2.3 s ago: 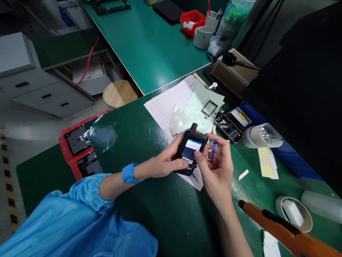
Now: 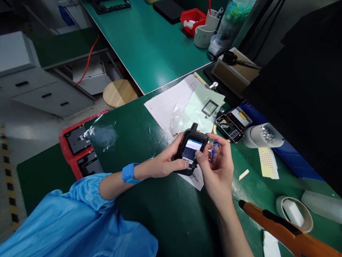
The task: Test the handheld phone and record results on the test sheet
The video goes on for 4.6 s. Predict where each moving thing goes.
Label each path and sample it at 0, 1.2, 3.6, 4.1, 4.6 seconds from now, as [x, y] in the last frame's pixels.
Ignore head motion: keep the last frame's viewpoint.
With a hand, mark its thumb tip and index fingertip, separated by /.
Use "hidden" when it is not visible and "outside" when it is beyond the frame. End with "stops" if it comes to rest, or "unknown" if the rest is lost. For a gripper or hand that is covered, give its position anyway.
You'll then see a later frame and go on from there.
black handheld phone with lit screen: [191, 151] [183, 138] [172, 121] stops
blue ballpoint pen: [213, 152] [230, 165] [197, 184] stops
small black inner cover: hidden hidden outside outside [227, 255]
left hand: [193, 165]/[204, 133] [187, 141]/[188, 127] unknown
right hand: [196, 149]/[206, 136] [218, 146]/[221, 137] outside outside outside

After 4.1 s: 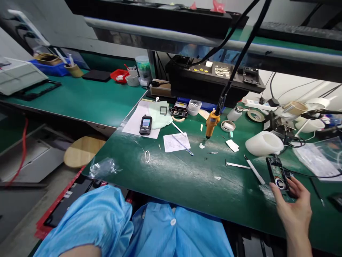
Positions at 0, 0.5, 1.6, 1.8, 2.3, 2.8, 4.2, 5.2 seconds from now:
opened phone with exposed circuit board: [278, 174] [220, 164] [187, 167] [186, 167] [187, 168] [189, 169] [186, 171] [185, 173]
black phone back housing: [291, 180] [291, 180] [291, 180] [296, 188] [299, 189] [266, 177] [220, 151] [220, 151]
orange electric screwdriver: [212, 124] [212, 124] [212, 124] [212, 124] [212, 124] [212, 124] [212, 124] [202, 133]
small black inner cover: [274, 162] [214, 156] hidden hidden hidden [183, 167] [183, 161] [184, 163]
right hand: [270, 181]/[284, 174] [222, 175]/[226, 164] [224, 174]/[228, 163] [291, 188]/[293, 182] [292, 188]/[304, 187] [266, 184]/[275, 175] [207, 161]/[205, 157] [212, 129]/[195, 143]

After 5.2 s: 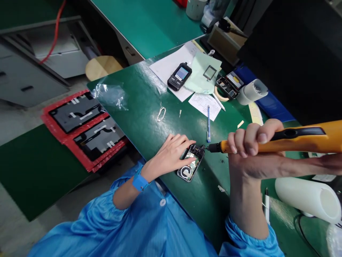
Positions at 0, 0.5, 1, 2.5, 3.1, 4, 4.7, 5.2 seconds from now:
opened phone with exposed circuit board: [191, 163] [190, 163] [190, 163] [190, 164] [189, 164] [191, 165] [197, 176] [199, 177]
orange electric screwdriver: [289, 139] [254, 138] [243, 135] [274, 161] [273, 163] [268, 127] [275, 124] [275, 124]
small black inner cover: [197, 151] [196, 151] [195, 151] [197, 151] [197, 151] [199, 153] [203, 163] [204, 164]
left hand: [193, 156]/[194, 144] [194, 157]/[194, 145] [194, 157]/[193, 146] [192, 152]/[189, 155] [193, 152]/[191, 153] [192, 148]/[194, 150] [198, 165]/[199, 170] [200, 166]/[199, 170]
right hand: outside/[256, 146] [292, 150]/[214, 143] [269, 144]/[208, 140] [307, 173]/[227, 163] [275, 160]/[229, 170] [305, 125]/[249, 123] [205, 169]/[206, 164] [207, 168]/[209, 165]

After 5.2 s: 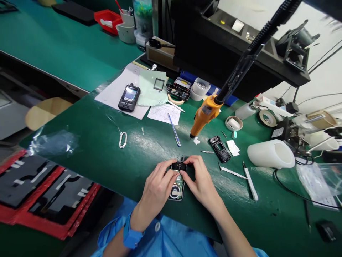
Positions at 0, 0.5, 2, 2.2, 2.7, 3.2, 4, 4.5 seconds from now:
small black inner cover: [179, 166] [178, 170] [179, 172] [178, 173] [180, 167] [184, 163] [200, 145] [202, 142]
left hand: [175, 171]/[176, 175] [173, 174]/[177, 177] [171, 177]/[174, 180] [171, 177]/[173, 179] [172, 178]/[173, 182] [172, 177]/[173, 182] [190, 153]/[186, 156] [193, 140]/[192, 143]
right hand: [184, 169]/[184, 165] [182, 176]/[177, 171] [186, 172]/[178, 170] [181, 174]/[176, 170] [180, 171]/[178, 168] [184, 167]/[185, 163] [198, 145]/[199, 144] [216, 161]/[214, 156]

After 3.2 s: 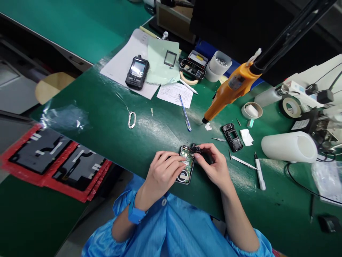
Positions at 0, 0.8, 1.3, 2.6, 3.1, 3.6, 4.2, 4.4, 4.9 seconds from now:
opened phone with exposed circuit board: [185, 165] [184, 167] [184, 167] [184, 167] [184, 167] [184, 167] [184, 167] [184, 164] [178, 157]
small black inner cover: [195, 149] [212, 132] [214, 129] stops
left hand: [182, 162]/[183, 167] [200, 140]/[196, 143] [204, 127]/[203, 130] [193, 123]/[190, 125] [185, 121]/[183, 122] [182, 119]/[181, 120] [184, 118]/[183, 116] [179, 147]/[182, 141] [173, 149]/[176, 146]
right hand: [195, 153]/[196, 150] [211, 132]/[210, 132] [229, 151]/[227, 145] [273, 175]/[237, 181] [212, 111]/[194, 134] [204, 75]/[188, 104] [213, 129]/[212, 150] [210, 142]/[210, 161] [206, 158]/[205, 163]

